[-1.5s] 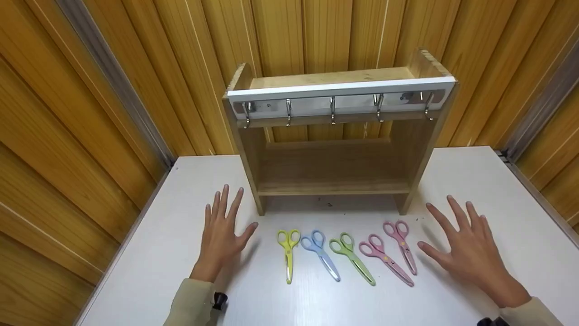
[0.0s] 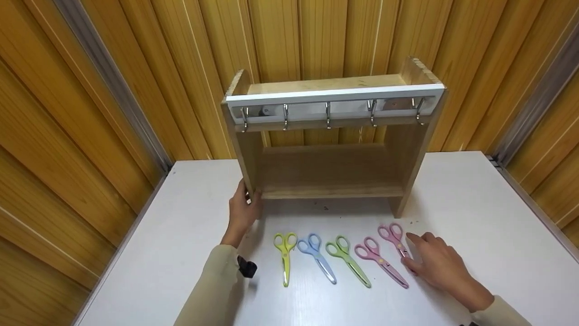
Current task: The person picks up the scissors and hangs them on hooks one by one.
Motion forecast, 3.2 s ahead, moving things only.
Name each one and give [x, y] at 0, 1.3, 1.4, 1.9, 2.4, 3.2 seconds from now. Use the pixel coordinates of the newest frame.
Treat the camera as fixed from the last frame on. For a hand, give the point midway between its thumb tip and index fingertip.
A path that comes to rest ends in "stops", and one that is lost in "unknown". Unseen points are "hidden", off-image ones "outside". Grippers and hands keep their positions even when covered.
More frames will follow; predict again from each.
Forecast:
pink scissors: [398, 246] [403, 240] [403, 240] [405, 240] [407, 230] [421, 173]
right hand: [410, 251] [419, 255] [419, 256] [420, 252] [423, 241] [437, 182]

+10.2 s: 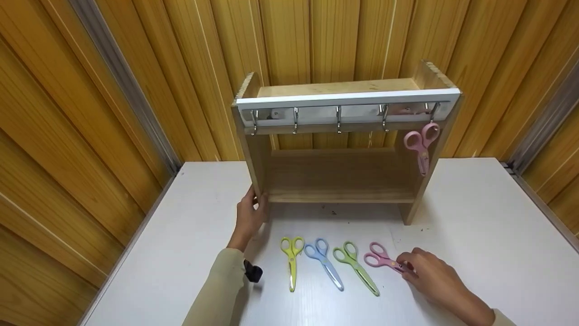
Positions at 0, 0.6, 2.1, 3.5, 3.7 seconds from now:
pink scissors: [392, 264] [394, 264] [401, 193] [380, 155] [380, 155]
right hand: [405, 275] [407, 273] [414, 203] [386, 170] [386, 170]

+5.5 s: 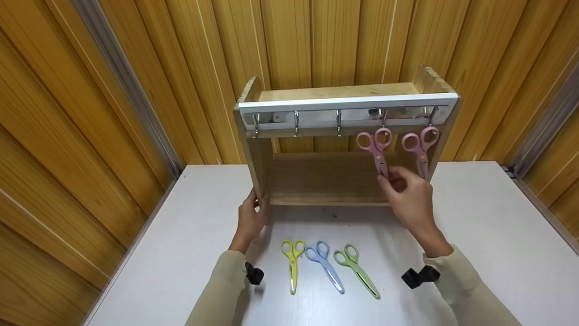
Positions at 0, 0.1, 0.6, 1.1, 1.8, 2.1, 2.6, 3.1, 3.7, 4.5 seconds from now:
green scissors: [356, 269] [356, 269] [356, 269] [356, 269] [356, 269] [356, 269] [359, 269] [360, 262] stops
right hand: [386, 179] [386, 179] [386, 184] [379, 213] [364, 254] [366, 264] [370, 272] [378, 271] [381, 266] [382, 267]

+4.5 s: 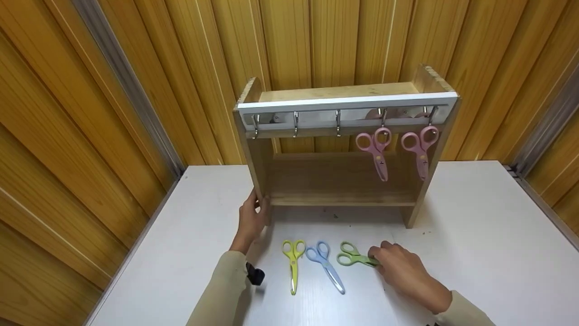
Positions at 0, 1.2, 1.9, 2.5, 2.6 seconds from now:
green scissors: [363, 259] [363, 257] [355, 218] [342, 186] [340, 181]
right hand: [382, 268] [383, 263] [370, 226] [355, 197] [353, 193]

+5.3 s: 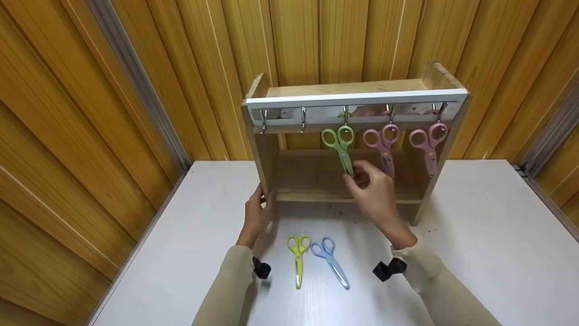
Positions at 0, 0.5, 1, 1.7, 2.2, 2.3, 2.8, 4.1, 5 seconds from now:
right hand: [352, 176] [352, 176] [351, 181] [345, 219] [338, 250] [337, 257] [338, 271] [353, 264] [354, 264]

